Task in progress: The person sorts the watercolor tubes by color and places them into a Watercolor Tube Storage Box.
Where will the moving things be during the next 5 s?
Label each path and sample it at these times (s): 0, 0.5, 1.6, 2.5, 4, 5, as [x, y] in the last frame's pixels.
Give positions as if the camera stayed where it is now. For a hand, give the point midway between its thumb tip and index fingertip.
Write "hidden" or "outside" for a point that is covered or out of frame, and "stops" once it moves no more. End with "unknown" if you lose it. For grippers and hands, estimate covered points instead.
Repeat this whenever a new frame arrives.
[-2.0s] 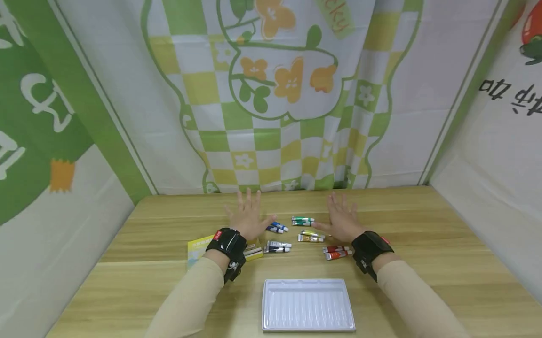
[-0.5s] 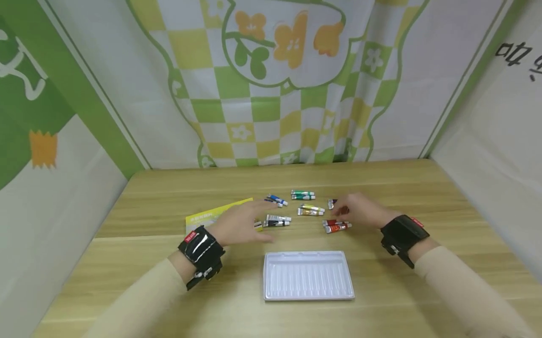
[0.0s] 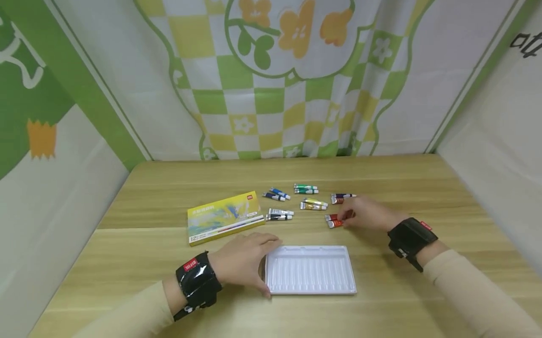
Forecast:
orange-red paint tube: [336, 223] [337, 222] [339, 224] [340, 253] [345, 268] [345, 267]
right hand: [333, 223] [332, 223] [329, 224] [325, 246] [333, 265] [333, 268]

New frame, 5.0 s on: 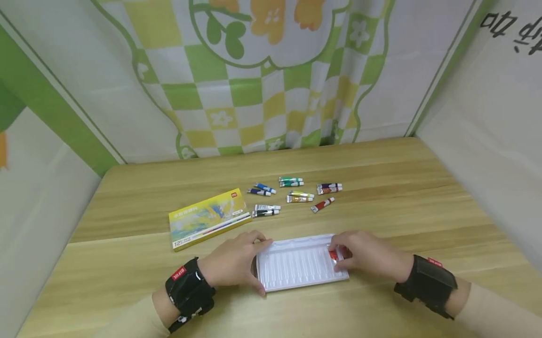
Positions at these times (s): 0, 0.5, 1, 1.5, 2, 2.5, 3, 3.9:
right hand: [324, 260] [323, 257] [320, 218] [311, 209] stops

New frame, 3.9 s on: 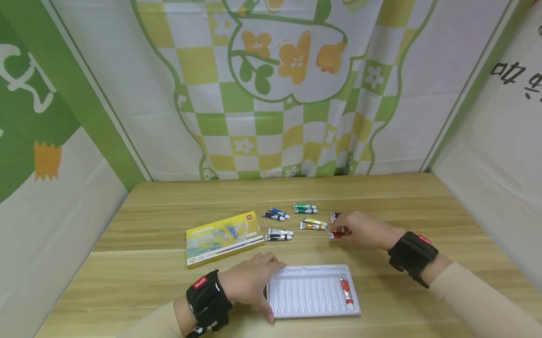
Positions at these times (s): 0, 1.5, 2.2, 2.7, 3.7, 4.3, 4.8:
crimson paint tube: [339, 235] [330, 263] [325, 274] [335, 286] [340, 288] stops
right hand: [326, 235] [317, 264] [307, 264] [321, 273] [327, 281] [328, 287] [329, 290]

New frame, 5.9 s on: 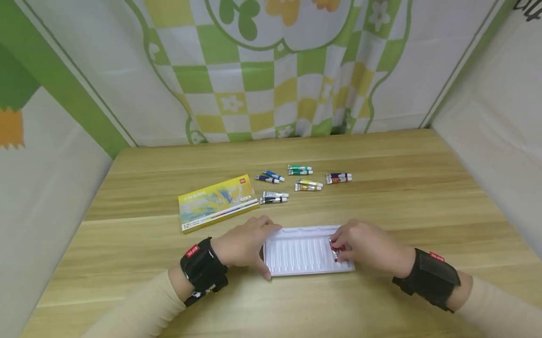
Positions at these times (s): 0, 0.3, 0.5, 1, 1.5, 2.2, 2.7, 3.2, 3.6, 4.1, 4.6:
brown paint tube: [339, 180] [339, 180] [339, 180] [339, 180] [339, 180] [335, 184] [333, 183] [334, 183] [335, 184] [341, 185] [341, 204]
right hand: [326, 252] [325, 253] [325, 254] [323, 254] [326, 224] [328, 184] [325, 183] [325, 183] [326, 185] [328, 188] [324, 198]

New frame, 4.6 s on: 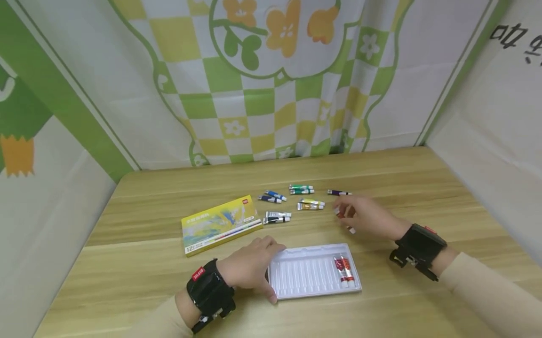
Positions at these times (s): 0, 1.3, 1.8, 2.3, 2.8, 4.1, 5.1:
brown paint tube: [344, 220] [331, 265] [335, 267] stops
right hand: [327, 215] [317, 257] [320, 259] [323, 266] [323, 267] [325, 260] [324, 256]

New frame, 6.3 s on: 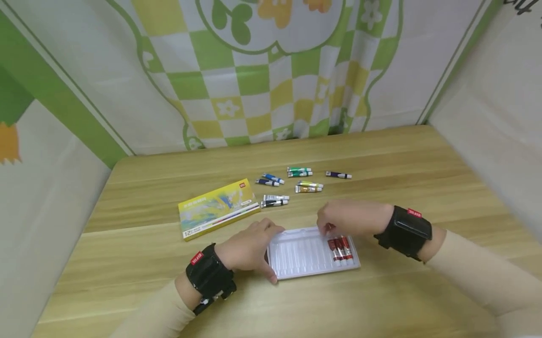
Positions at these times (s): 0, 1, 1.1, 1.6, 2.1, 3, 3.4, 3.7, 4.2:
purple paint tube: [339, 175] [339, 175] [339, 175] [336, 177] [336, 177] [338, 188] [332, 202] [330, 214] [327, 237]
right hand: [321, 233] [334, 179] [332, 175] [325, 178] [326, 179] [320, 180] [318, 197] [316, 207] [312, 224]

